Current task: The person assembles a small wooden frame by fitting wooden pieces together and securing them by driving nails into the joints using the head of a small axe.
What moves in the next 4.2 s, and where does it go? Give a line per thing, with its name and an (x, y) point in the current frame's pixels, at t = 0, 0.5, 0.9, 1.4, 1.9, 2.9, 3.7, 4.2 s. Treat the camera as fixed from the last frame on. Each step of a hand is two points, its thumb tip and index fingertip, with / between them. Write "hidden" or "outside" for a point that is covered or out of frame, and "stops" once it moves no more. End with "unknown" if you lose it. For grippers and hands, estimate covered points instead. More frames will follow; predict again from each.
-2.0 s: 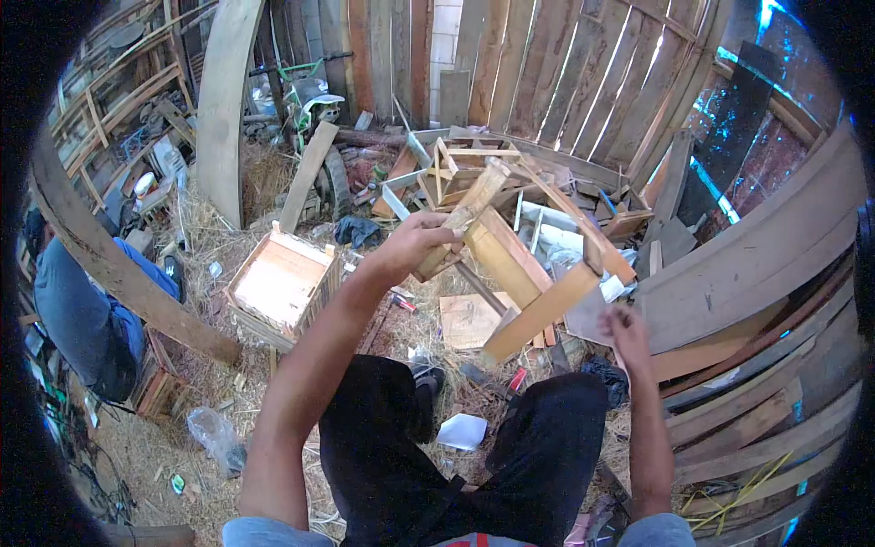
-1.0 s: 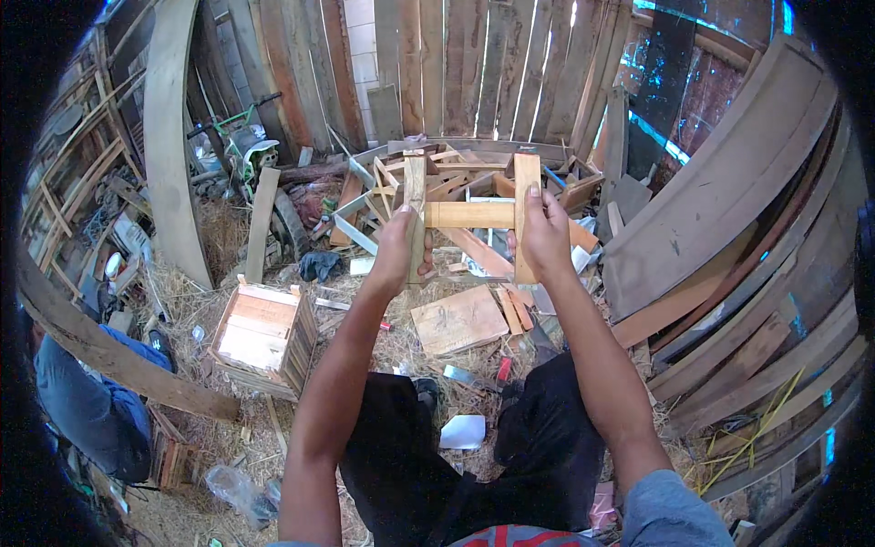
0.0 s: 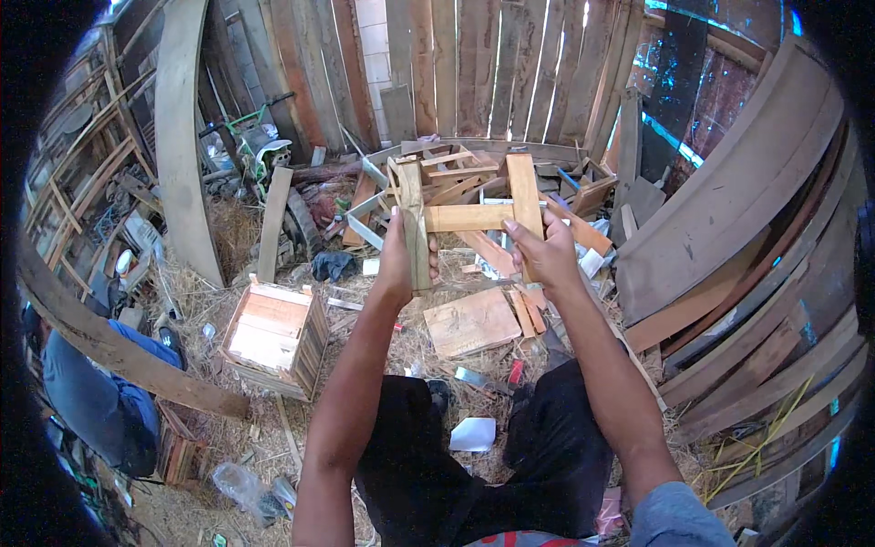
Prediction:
small wooden frame with crosspiece: (468, 217) (467, 221) (465, 204) (466, 200) (457, 239) (455, 262) (486, 289) (496, 285)
left hand: (391, 203)/(428, 223) (395, 205)/(426, 222) (367, 197)/(410, 193) (405, 219)/(443, 217) (432, 218)/(439, 220) (440, 232)/(451, 238) (435, 229)/(430, 227) (442, 224)/(437, 227)
right hand: (507, 219)/(511, 214) (508, 221)/(513, 216) (509, 224)/(515, 207) (497, 258)/(476, 247) (493, 288)/(478, 279) (462, 281)/(475, 241) (470, 272)/(479, 245) (471, 270)/(481, 245)

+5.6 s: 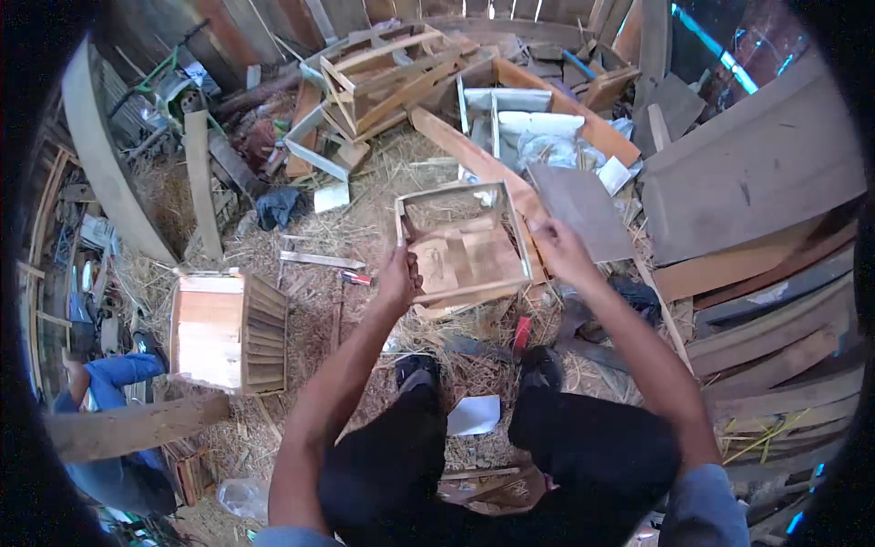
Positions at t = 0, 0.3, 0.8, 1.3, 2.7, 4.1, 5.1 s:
small wooden frame with crosspiece: (462, 252) (457, 264) (462, 262) (459, 263) (446, 260) (441, 271) (456, 256)
left hand: (401, 237)/(414, 238) (409, 257)/(418, 257) (402, 259)/(416, 250) (400, 263)/(421, 287) (406, 292)/(398, 281) (435, 294)/(414, 280) (435, 280)/(412, 261)
right hand: (533, 225)/(535, 223) (508, 239)/(507, 227) (515, 236)/(500, 241) (511, 234)/(500, 246) (502, 294)/(504, 287) (473, 265)/(471, 251) (483, 266)/(500, 270)

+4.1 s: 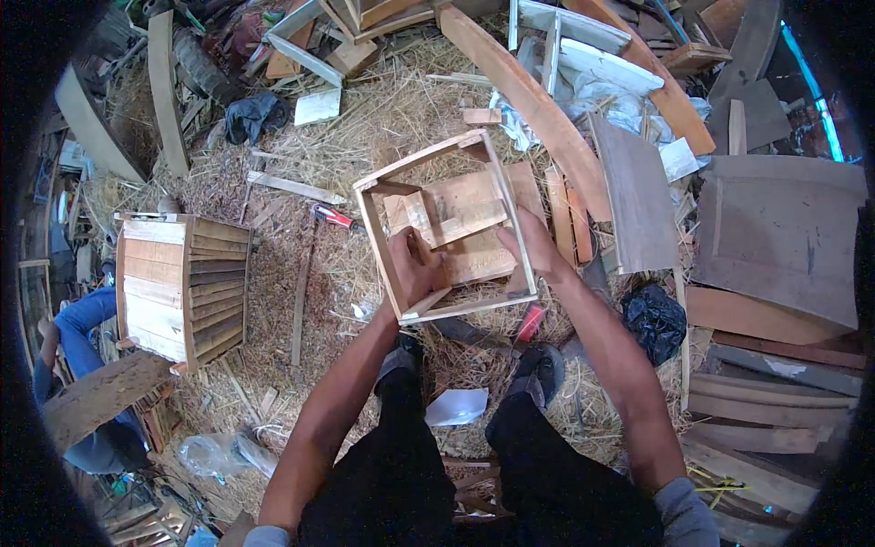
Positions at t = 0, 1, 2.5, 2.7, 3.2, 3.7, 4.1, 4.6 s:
small wooden frame with crosspiece: (453, 224) (476, 207) (471, 222) (467, 224) (470, 222) (462, 218) (464, 217) (471, 215)
left hand: (440, 251)/(415, 227) (442, 232)/(416, 201) (432, 288)/(442, 276) (424, 294)/(435, 282) (423, 290)/(436, 279) (419, 284)/(427, 271) (419, 282)/(426, 269) (427, 284)/(433, 263)
right hand: (498, 227)/(499, 205) (508, 228)/(528, 235) (525, 288)/(514, 271) (521, 286)/(513, 271) (522, 286)/(519, 269) (508, 285)/(507, 266) (502, 274)/(503, 268) (514, 283)/(512, 272)

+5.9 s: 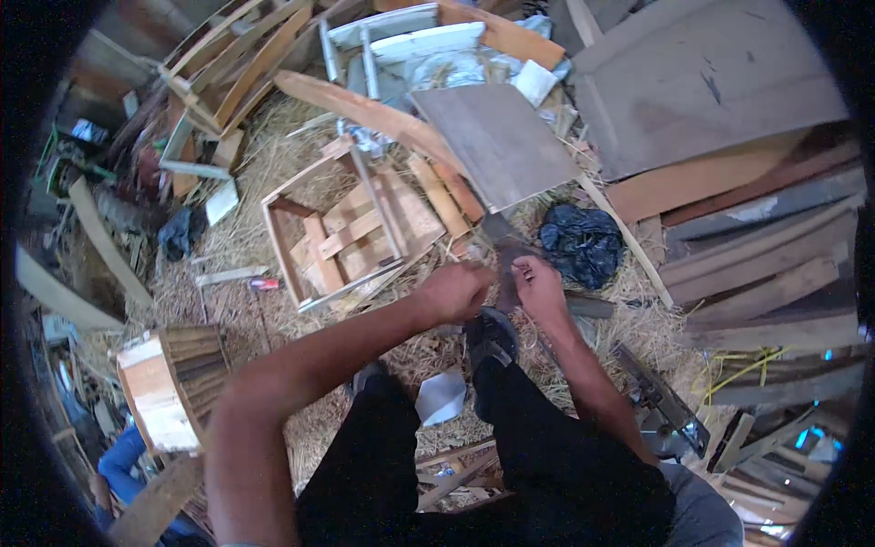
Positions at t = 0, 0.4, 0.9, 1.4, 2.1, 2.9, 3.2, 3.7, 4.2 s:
small axe with dark handle: (580, 305) (580, 305) (580, 305) (580, 305) (541, 300) (503, 291) (491, 283) stops
small metal nail: hidden hidden hidden (563, 238) (437, 253) (374, 216) (375, 216) (377, 218) hidden
left hand: (475, 292)/(482, 283) (516, 245)/(522, 229) (531, 264)/(539, 244) (557, 239)/(553, 230) (423, 257)/(446, 235) (369, 217)/(374, 212) (374, 219)/(376, 210) (370, 216)/(375, 211) (368, 207)/(369, 211)
right hand: (515, 265)/(517, 258) (567, 252)/(571, 243) (573, 245)/(575, 238) (571, 231)/(567, 229) (543, 305)/(550, 280) (496, 312)/(506, 290) (470, 295)/(485, 271) stops

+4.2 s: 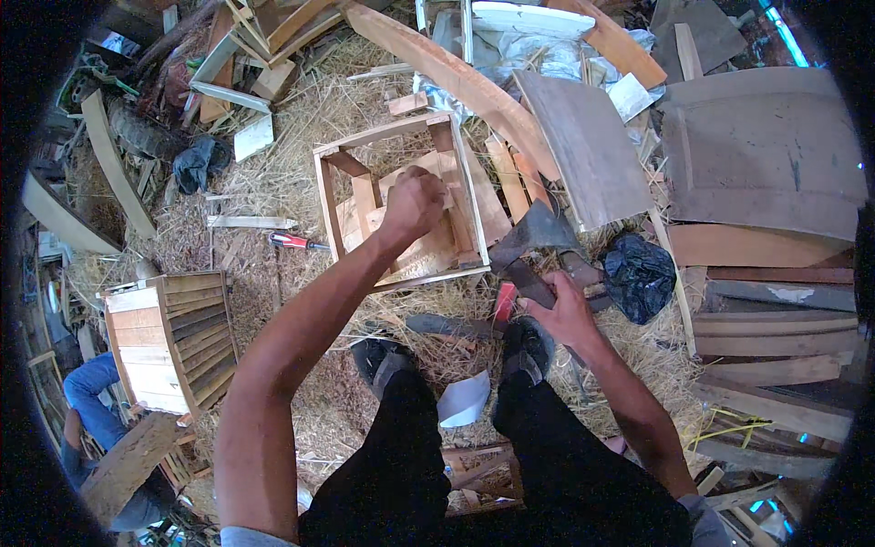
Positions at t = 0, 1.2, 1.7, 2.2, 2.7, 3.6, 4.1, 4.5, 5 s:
small wooden frame with crosspiece: (402, 204) (433, 215) (417, 213) (439, 239) (415, 240) (430, 239) (339, 140) (404, 176) (411, 180)
small axe with dark handle: (535, 287) (550, 233) (528, 201) (542, 212) (449, 271) (511, 263) (550, 269) (532, 271) (532, 253)
left hand: (439, 184)/(438, 188) (381, 163)/(419, 131) (381, 272)/(387, 276) (379, 255)/(376, 265) (376, 247)/(389, 272) (392, 257)/(396, 281) (383, 221)/(374, 202) (409, 235)/(409, 216) (396, 268)/(364, 254)
right hand: (524, 300)/(544, 281) (525, 242)/(540, 221) (492, 225)/(507, 184) (511, 236)/(534, 204) (438, 296)/(449, 249) (492, 287)/(514, 234) (540, 283)/(557, 246) (523, 281)/(535, 253) (507, 273)/(512, 254)

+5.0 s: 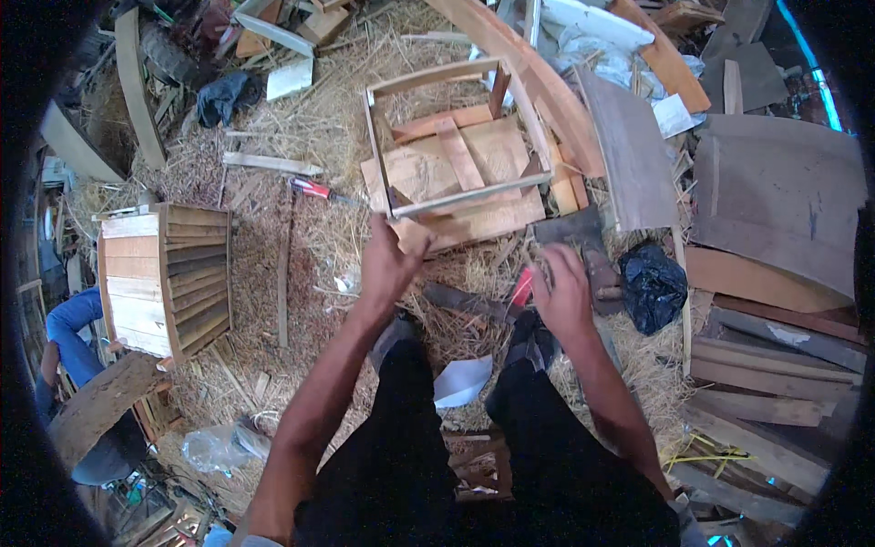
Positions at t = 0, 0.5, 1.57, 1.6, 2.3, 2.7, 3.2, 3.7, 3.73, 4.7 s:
left hand: (425, 234)/(394, 214) (443, 204)/(432, 188) (439, 229)/(420, 219) (445, 240)/(426, 229) (474, 203)/(453, 194) (473, 204)/(453, 198) (467, 196)/(453, 189) (466, 188)/(452, 183) (466, 190)/(451, 184) (470, 199)/(447, 192)
right hand: (539, 258)/(548, 241) (479, 169)/(485, 160) (476, 180)/(486, 189) (479, 181)/(487, 191) (473, 180)/(480, 184) stops

